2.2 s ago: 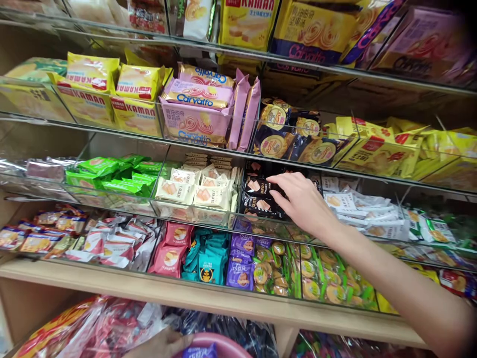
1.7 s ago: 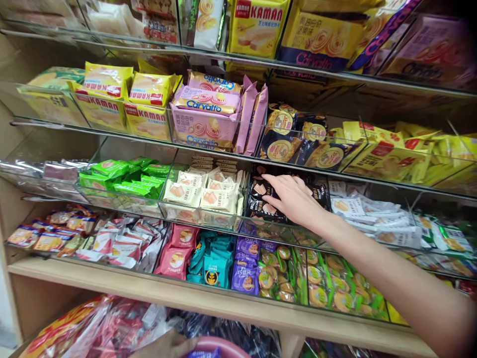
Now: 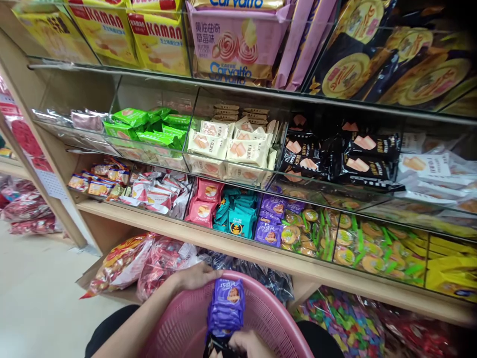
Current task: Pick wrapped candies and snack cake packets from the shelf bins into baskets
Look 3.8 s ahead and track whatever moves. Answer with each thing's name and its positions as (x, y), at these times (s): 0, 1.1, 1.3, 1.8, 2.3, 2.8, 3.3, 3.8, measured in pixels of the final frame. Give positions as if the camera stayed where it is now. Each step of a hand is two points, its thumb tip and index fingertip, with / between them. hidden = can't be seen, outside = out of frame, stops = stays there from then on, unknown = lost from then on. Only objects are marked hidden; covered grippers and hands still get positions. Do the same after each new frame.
pink plastic basket: (227, 328) (228, 339) (228, 339) (229, 339) (228, 318) (236, 297) (237, 292) (237, 292)
first bunch of black cake packets: hidden outside outside (223, 355) (225, 338) hidden hidden hidden

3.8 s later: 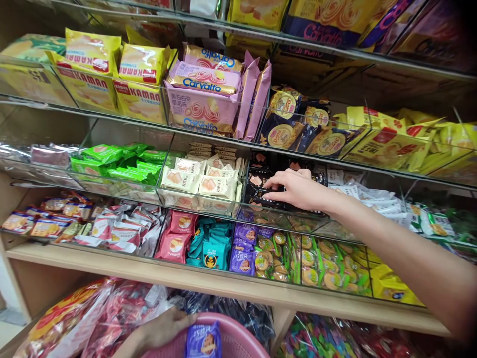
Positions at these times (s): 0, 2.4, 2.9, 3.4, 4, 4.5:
pink plastic basket: (212, 341) outside outside outside (215, 334) (211, 331)
second bunch of black cake packets: (267, 189) hidden outside outside stops

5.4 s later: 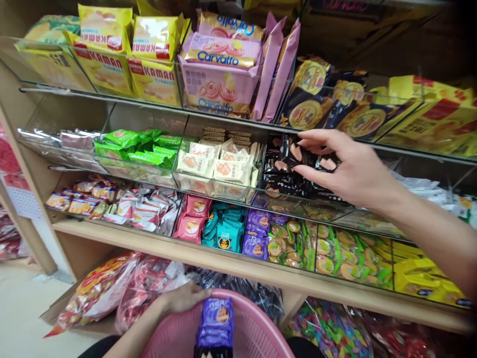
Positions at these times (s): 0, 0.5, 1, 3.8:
pink plastic basket: (220, 332) outside outside hidden
third bunch of black cake packets: (304, 156) (240, 327) outside hidden
right hand: (299, 169)/(297, 137) (251, 333)/(233, 301) outside/(207, 348) (283, 163)/(289, 144)

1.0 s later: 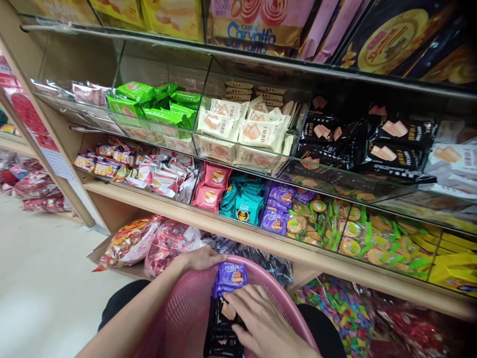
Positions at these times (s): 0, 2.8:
right hand: (235, 327)/(223, 300) (328, 123)/(342, 96)

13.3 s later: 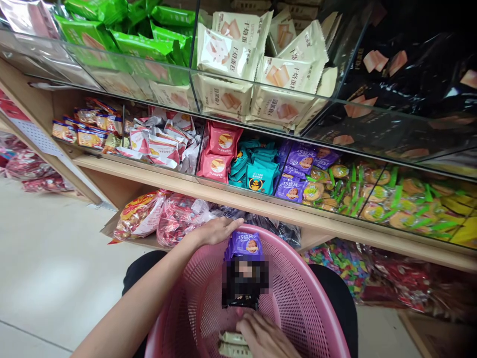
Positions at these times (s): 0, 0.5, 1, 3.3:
pink plastic basket: hidden hidden (248, 309) (251, 244)
right hand: outside/(236, 332) outside/(239, 347) outside/(234, 322) (276, 197)/(257, 193)

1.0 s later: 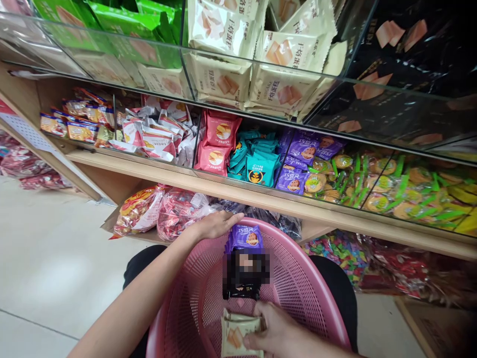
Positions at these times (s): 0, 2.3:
pink plastic basket: (248, 301) (251, 237)
right hand: (246, 347)/(235, 312) (277, 188)/(256, 184)

